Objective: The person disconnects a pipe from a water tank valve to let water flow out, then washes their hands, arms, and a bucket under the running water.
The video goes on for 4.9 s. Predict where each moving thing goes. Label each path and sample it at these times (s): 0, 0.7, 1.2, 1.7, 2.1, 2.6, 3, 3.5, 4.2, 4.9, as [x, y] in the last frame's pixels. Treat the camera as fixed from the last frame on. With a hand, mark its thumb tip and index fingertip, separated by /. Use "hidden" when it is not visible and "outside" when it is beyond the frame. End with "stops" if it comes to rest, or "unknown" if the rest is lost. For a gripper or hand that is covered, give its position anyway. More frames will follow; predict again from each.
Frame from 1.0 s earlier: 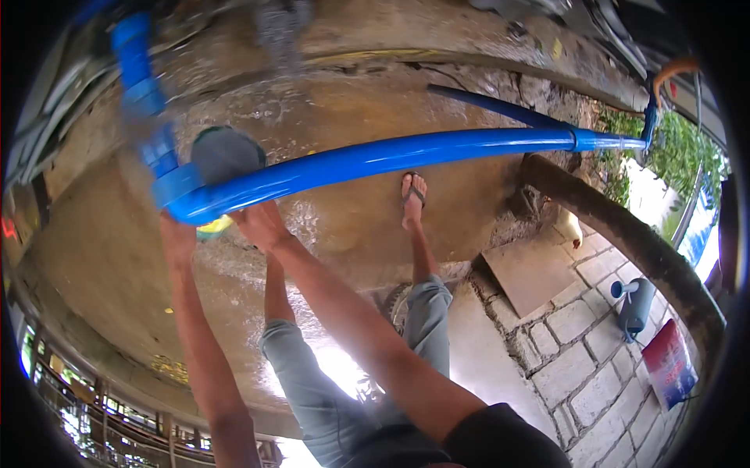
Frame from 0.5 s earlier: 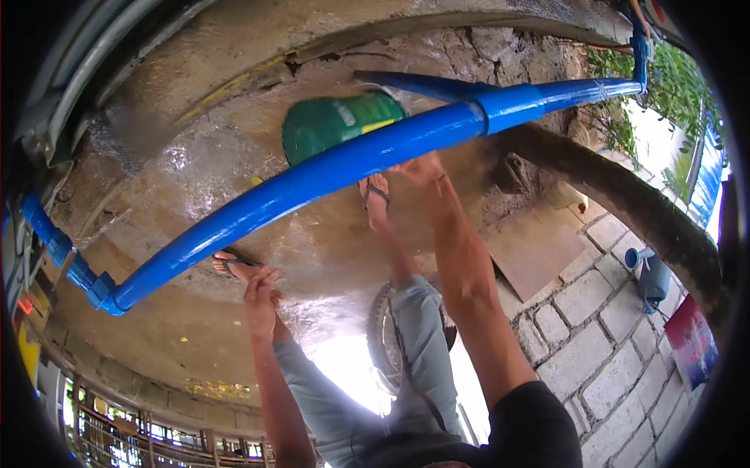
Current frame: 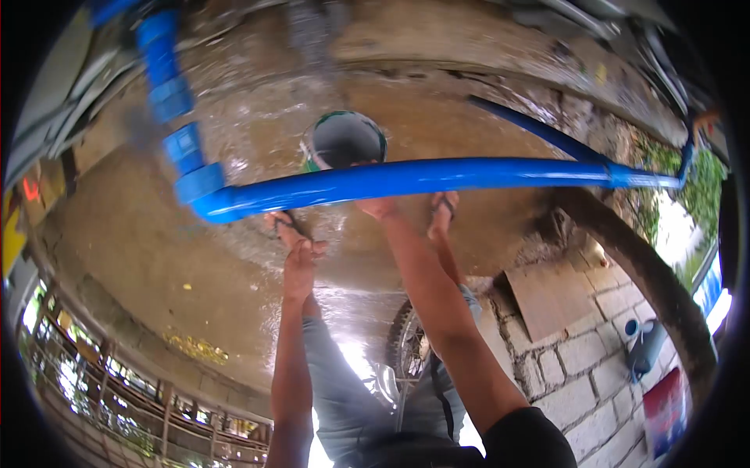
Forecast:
green plastic bucket with gray interior: [347, 146] [276, 125] stops
left hand: [304, 243]/[319, 245] [245, 270]/[262, 264] [178, 219]/[186, 207] [262, 97]/[273, 90] [199, 167]/[207, 155] [168, 249]/[184, 242] [181, 244]/[198, 229] [208, 278]/[221, 269] [256, 283]/[267, 280] [209, 274]/[217, 273]
right hand: [346, 183]/[348, 175] [289, 179]/[282, 170] [265, 243]/[263, 226] [318, 179]/[319, 164] [258, 124]/[256, 113] [329, 285]/[338, 278] unknown

